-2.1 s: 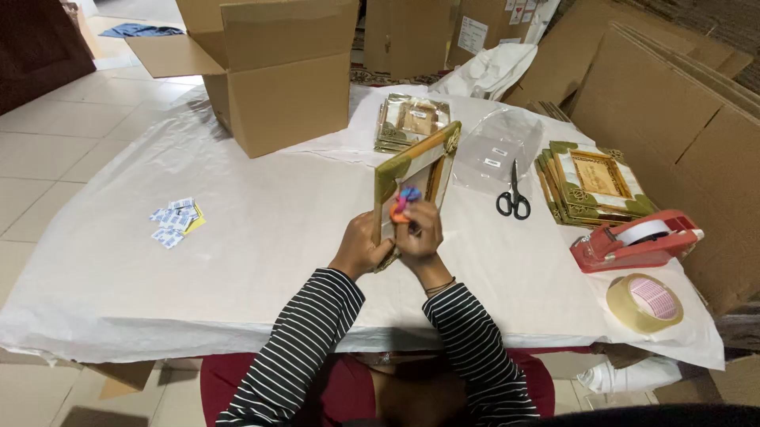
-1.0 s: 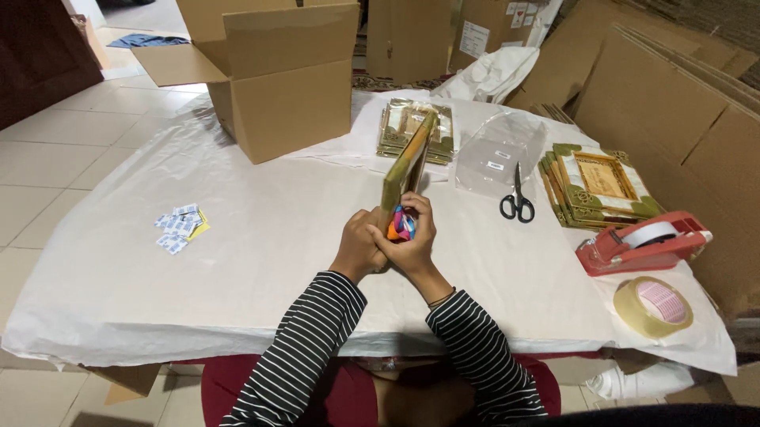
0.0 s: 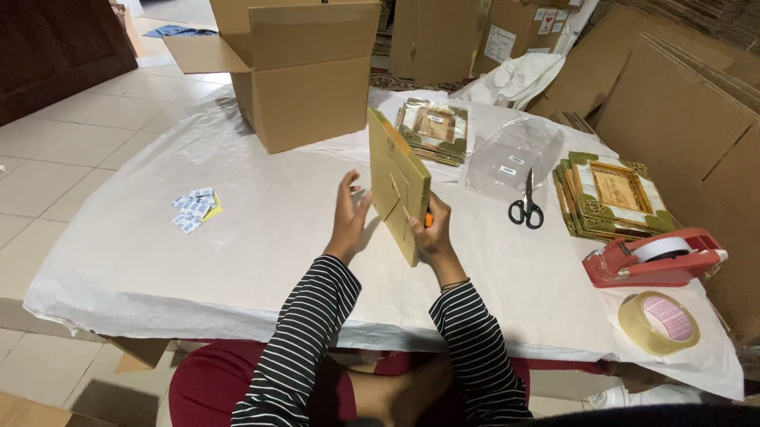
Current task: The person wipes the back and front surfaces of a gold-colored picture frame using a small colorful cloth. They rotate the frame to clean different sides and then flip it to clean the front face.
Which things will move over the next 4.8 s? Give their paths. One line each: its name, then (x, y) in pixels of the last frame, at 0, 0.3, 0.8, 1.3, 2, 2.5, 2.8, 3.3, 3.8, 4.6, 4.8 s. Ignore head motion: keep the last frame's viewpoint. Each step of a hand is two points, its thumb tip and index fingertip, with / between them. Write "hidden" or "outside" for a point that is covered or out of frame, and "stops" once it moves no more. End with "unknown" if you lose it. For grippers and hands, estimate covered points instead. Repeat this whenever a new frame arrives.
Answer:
gold picture frame: (398, 185) (407, 178) (397, 184) (411, 187) (390, 179) (375, 168) (371, 167) (394, 180) (410, 193) (415, 203) (411, 207)
small colorful cloth: (429, 219) (450, 207) (458, 199) (460, 201) (427, 212) (418, 212) (417, 210) (447, 190) (473, 206) (486, 220) (478, 226)
left hand: (371, 193)/(355, 173) (376, 196)/(355, 174) (375, 190)/(354, 182) (388, 195)/(358, 186) (366, 189)/(346, 188) (344, 180)/(334, 183) (340, 180)/(333, 184) (353, 186)/(343, 184) (360, 198)/(347, 191) (377, 218)/(363, 198) (378, 221)/(365, 199)
right hand: (409, 218)/(409, 208) (427, 205)/(429, 211) (447, 177)/(441, 180) (469, 188)/(475, 173) (440, 193)/(428, 192) (428, 194)/(417, 196) (427, 193)/(416, 194) (458, 185)/(454, 171) (466, 198)/(470, 188) (495, 199)/(478, 199) (483, 212)/(470, 201)

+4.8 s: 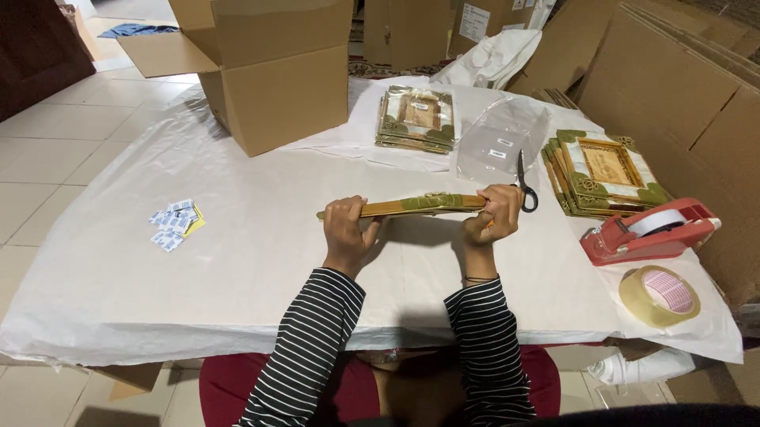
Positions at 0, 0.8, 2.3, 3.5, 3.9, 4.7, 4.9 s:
gold picture frame: (416, 206) (437, 194) (432, 192) stops
small colorful cloth: (488, 222) hidden (497, 201) (495, 195) (490, 194) (485, 196) (490, 203)
left hand: (381, 224)/(365, 201) (386, 204)/(325, 176) (388, 200)/(372, 188) stops
right hand: (494, 207)/(477, 196) (535, 187)/(513, 191) (528, 184)/(509, 190) (522, 179)/(503, 179) (517, 179)/(494, 185) (509, 176)/(493, 180) (519, 180)/(505, 182)

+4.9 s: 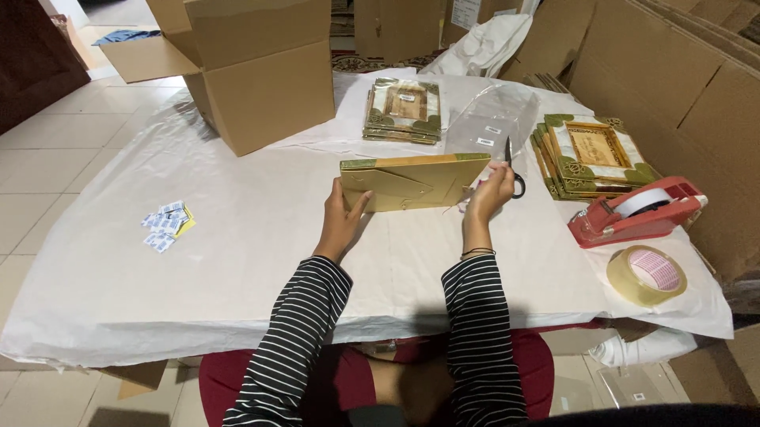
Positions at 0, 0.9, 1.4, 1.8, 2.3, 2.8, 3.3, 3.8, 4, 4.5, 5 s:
gold picture frame: (412, 183) (413, 182) (411, 182) (412, 182) (411, 184) (412, 184) (418, 187) (419, 193) (421, 193) (410, 179) (395, 166)
small colorful cloth: (474, 190) (507, 184) (463, 188) (477, 184) (469, 175) (467, 177) (493, 179) (475, 180) (469, 183) (489, 183) (468, 176)
left hand: (371, 192)/(356, 182) (368, 190)/(356, 182) (369, 190)/(356, 183) (370, 191)/(356, 183) (369, 192)/(356, 183) (368, 193)/(355, 183) (371, 196)/(358, 183) (378, 209)/(363, 191) (378, 209)/(364, 191) (376, 197)/(339, 172) (354, 188)/(359, 182)
right hand: (501, 166)/(488, 168) (535, 183)/(534, 184) (482, 163)/(466, 168) (496, 167)/(480, 170) (494, 158)/(473, 146) (492, 161)/(469, 166) (512, 180)/(507, 168) (470, 168)/(472, 171) (435, 191)/(468, 174) (457, 178)/(485, 175) (462, 161)/(456, 172)

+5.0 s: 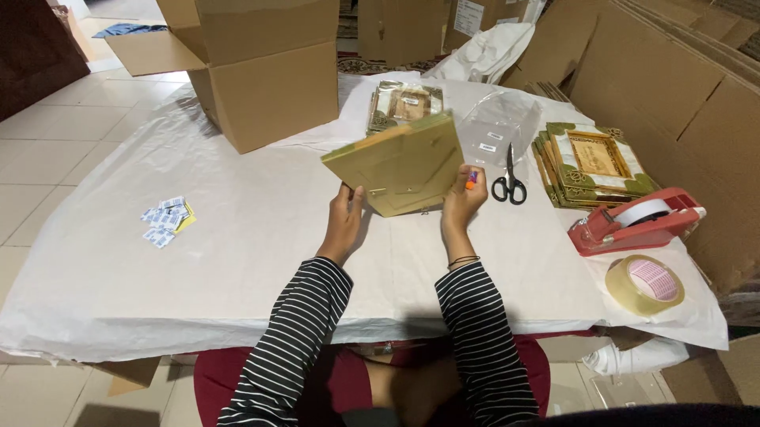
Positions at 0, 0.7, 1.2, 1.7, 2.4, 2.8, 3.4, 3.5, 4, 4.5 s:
gold picture frame: (399, 166) (402, 182) (409, 189) (399, 182) (396, 168) (397, 170) (408, 176) (414, 177) (428, 181) (432, 194)
small colorful cloth: (471, 179) (436, 198) (454, 200) (435, 199) (429, 198) (431, 200) (447, 192) (452, 192) (463, 196) (497, 201)
left hand: (358, 187)/(363, 181) (349, 187)/(353, 183) (351, 192)/(355, 183) (348, 190)/(351, 179) (363, 190)/(356, 185) (367, 191)/(358, 186) (374, 194)/(362, 187) (375, 193)/(365, 185) (377, 203)/(355, 191) (379, 211)/(362, 198)
right hand: (466, 164)/(460, 174) (468, 174)/(441, 192) (486, 193)/(471, 184) (457, 178)/(442, 190) (449, 177)/(433, 191) (452, 176)/(431, 193) (472, 170)/(454, 182) (480, 171)/(460, 179) (498, 181)/(478, 175) (536, 198)/(508, 187)

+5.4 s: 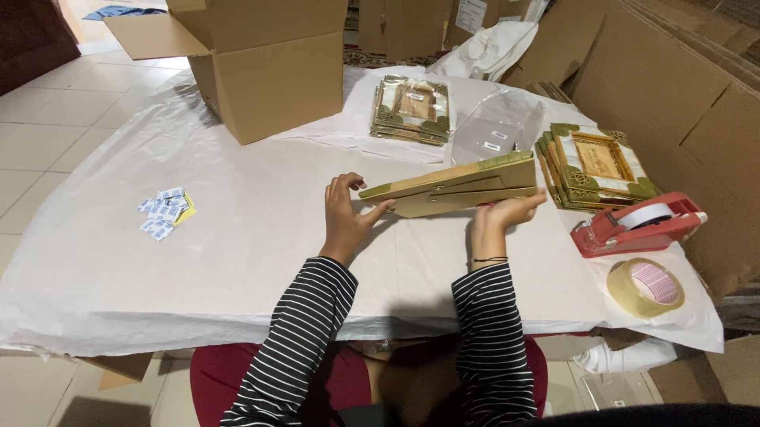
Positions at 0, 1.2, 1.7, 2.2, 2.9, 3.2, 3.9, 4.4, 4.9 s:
gold picture frame: (454, 187) (411, 172) (417, 186) (427, 196) (427, 199) (425, 197) (420, 187) (414, 179) (410, 178)
small colorful cloth: (484, 204) (466, 188) hidden hidden (524, 203) (510, 196) (492, 170) (460, 166) (440, 180)
left hand: (392, 203)/(361, 181) (358, 186)/(359, 185) (362, 189)/(359, 186) (367, 185)/(365, 189) (373, 191)/(366, 184) (373, 189)/(368, 189) (366, 190)/(362, 193) (368, 190)/(366, 201) (368, 191)/(361, 207)
right hand: (546, 191)/(531, 183) (481, 169)/(468, 176) (494, 170)/(484, 175) (518, 176)/(490, 177) (521, 194)/(542, 198) (496, 189)/(521, 196) (477, 173)/(488, 165) (454, 167)/(467, 163) (436, 178)/(460, 164)

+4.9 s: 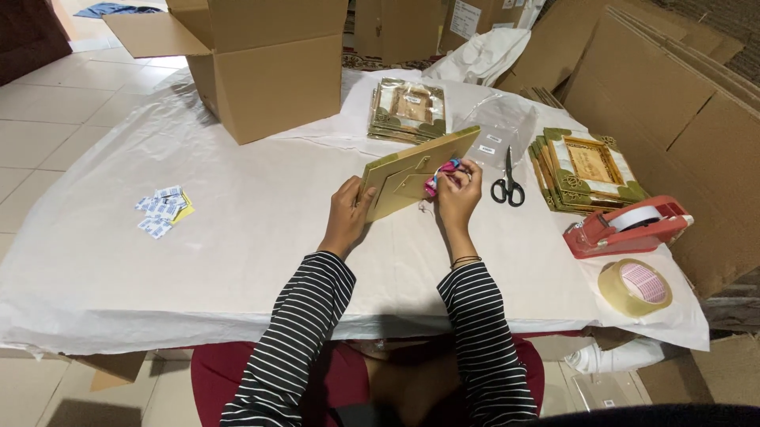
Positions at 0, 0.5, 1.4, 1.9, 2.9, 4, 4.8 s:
small colorful cloth: (442, 177) (433, 178) (412, 180) (426, 171) (426, 166) (433, 182) (432, 183)
right hand: (439, 175)/(462, 162) (423, 187)/(439, 173) (411, 186)/(418, 179) (421, 179)/(423, 175) (427, 182)/(421, 175) (443, 175)/(434, 177) (418, 172)/(429, 158)

